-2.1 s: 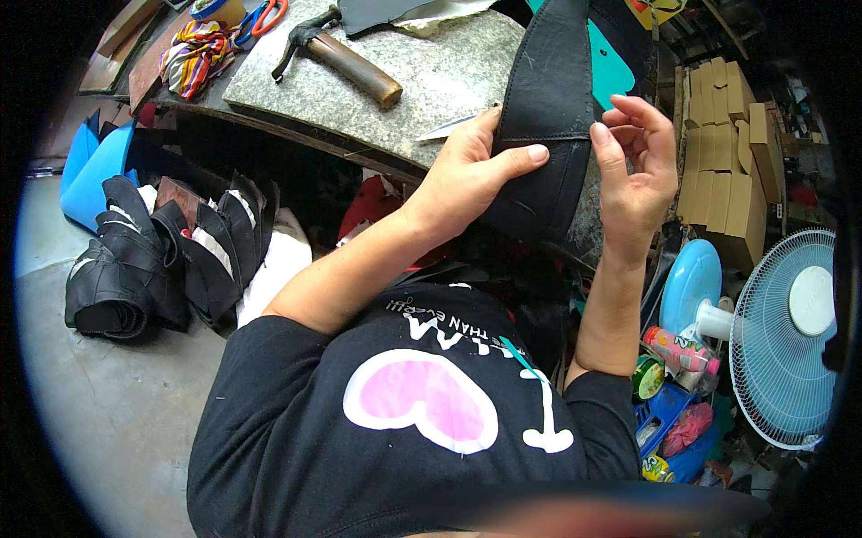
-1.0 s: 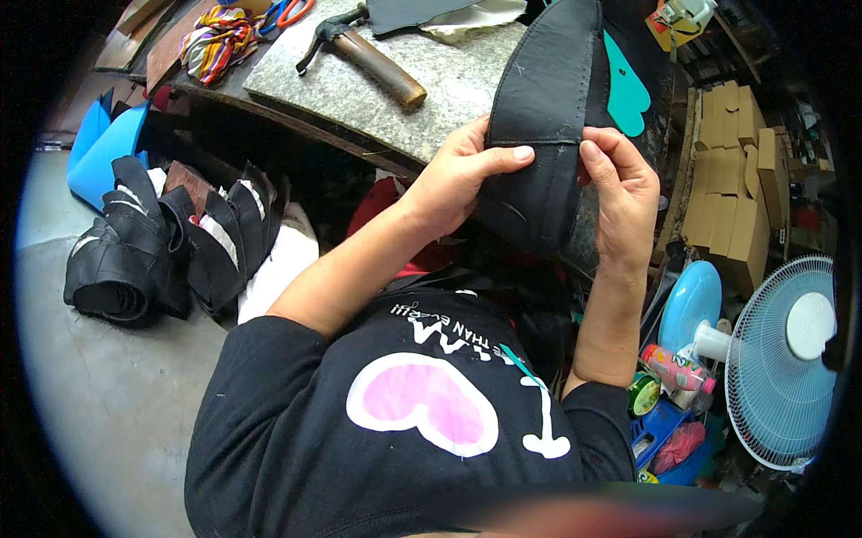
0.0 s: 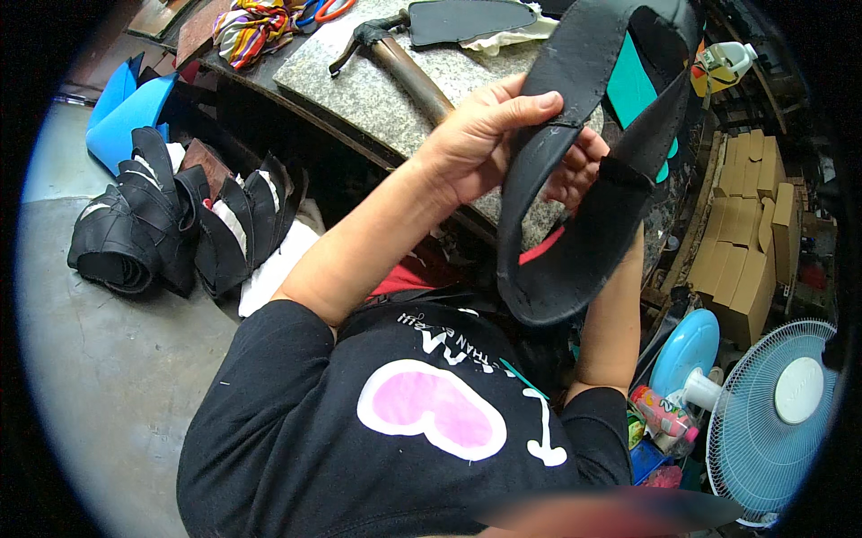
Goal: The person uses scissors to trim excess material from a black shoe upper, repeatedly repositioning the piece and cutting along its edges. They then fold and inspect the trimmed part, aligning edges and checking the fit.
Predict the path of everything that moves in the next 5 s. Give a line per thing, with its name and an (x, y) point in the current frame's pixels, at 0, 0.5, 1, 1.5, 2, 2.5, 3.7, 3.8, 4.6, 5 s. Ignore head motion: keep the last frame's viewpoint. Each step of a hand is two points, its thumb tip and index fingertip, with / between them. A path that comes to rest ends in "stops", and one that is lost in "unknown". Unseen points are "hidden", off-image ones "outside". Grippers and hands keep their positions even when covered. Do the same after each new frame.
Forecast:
black shoe upper: (579, 134) (540, 127) (539, 141) (548, 137) (547, 139) (552, 142) (560, 137) (560, 137) (589, 130) (593, 129)
left hand: (555, 104)/(572, 99) (520, 111)/(513, 92) (508, 121)/(531, 113) (542, 144)/(529, 103) (543, 146)/(535, 102) unknown
right hand: (632, 162)/(567, 125) (596, 152)/(608, 134) (596, 155)/(610, 138) (603, 154)/(620, 127) (596, 156)/(600, 136) (593, 155)/(598, 135) (591, 155)/(594, 136) (592, 156)/(594, 137) (597, 156)/(600, 137) (600, 158)/(604, 138)

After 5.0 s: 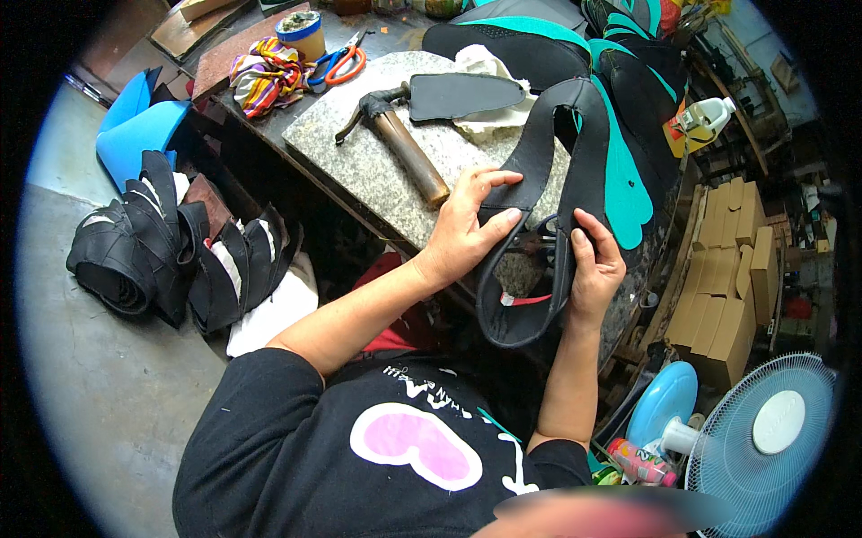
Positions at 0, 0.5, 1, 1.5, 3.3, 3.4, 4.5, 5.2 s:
black shoe upper: (568, 206) (545, 215) (551, 233) (470, 319) (498, 301) (497, 301) (512, 311) (503, 328)
left hand: (516, 217)/(515, 179) (525, 223)/(525, 183) (535, 235)/(551, 192) (531, 274)/(550, 265) (476, 308)/(482, 265) (474, 311)/(476, 269) (501, 305)/(513, 278) (485, 318)/(499, 285)
right hand: (574, 231)/(578, 212) (565, 225)/(572, 206) (591, 222)/(577, 203) (559, 264)/(536, 242) (566, 318)/(579, 310) (568, 318)/(581, 310) (564, 326)/(576, 302) (566, 341)/(578, 321)

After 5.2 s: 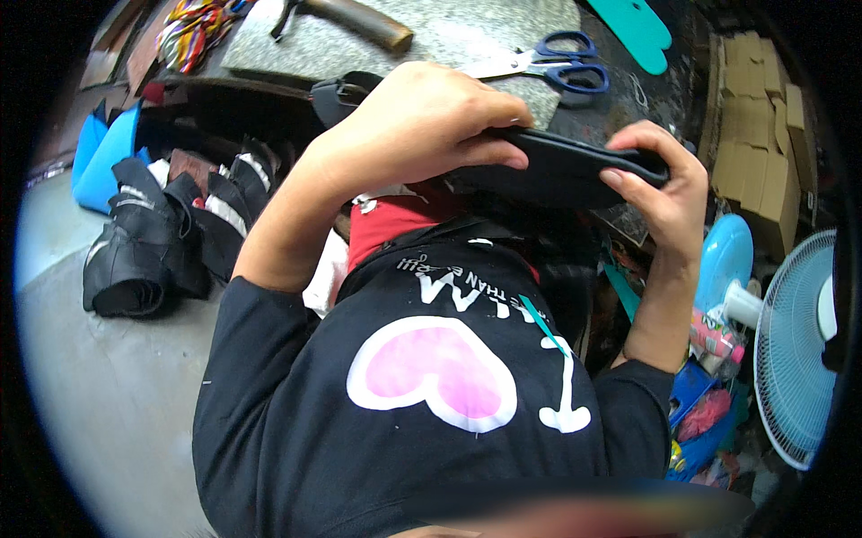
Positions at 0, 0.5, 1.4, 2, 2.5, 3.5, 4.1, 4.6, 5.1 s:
black shoe upper: (525, 168) (522, 123) (514, 146) (517, 125) (516, 123) (537, 187) (532, 191) (546, 122) (548, 120)
left hand: (499, 160)/(505, 116) (393, 102)/(398, 61) (374, 97)/(390, 75) (380, 122)/(401, 105) (380, 106)/(390, 94) (519, 139)/(532, 130) (529, 157)/(526, 147) (511, 126)/(513, 116) (506, 146)/(519, 130)
right hand: (608, 175)/(617, 149) (659, 172)/(669, 152) (645, 183)/(652, 165) (621, 200)/(625, 187) (628, 204)/(633, 190) (655, 218)/(656, 201) (647, 221)/(648, 204) (632, 219)/(652, 208) (631, 223)/(651, 215)

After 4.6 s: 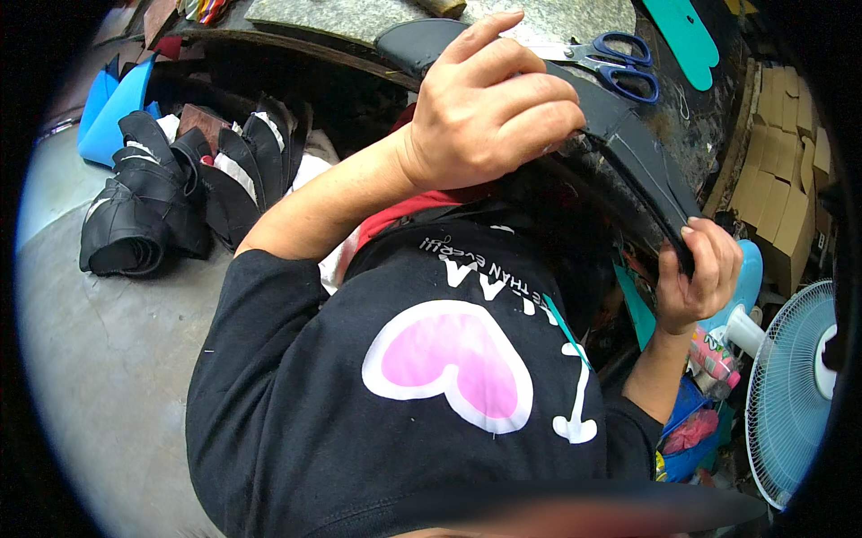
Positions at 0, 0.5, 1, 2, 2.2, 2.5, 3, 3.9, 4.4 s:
black shoe upper: (593, 118) (595, 117) (568, 188) (557, 194) (558, 199) (582, 155) (698, 62) (685, 40) (685, 40)
left hand: (565, 119)/(572, 110) (558, 139)/(576, 126) (562, 132)/(570, 119) (563, 146)/(562, 133) (557, 158)/(564, 135) (566, 137)/(577, 126) (498, 59)/(513, 35) outside unknown
right hand: (664, 233)/(687, 228) (663, 237)/(684, 234) (664, 233)/(673, 215) (667, 234)/(665, 214) (664, 237)/(672, 219) (669, 227)/(686, 216) (733, 152)/(765, 150) (560, 123)/(576, 65) (562, 127)/(570, 70)

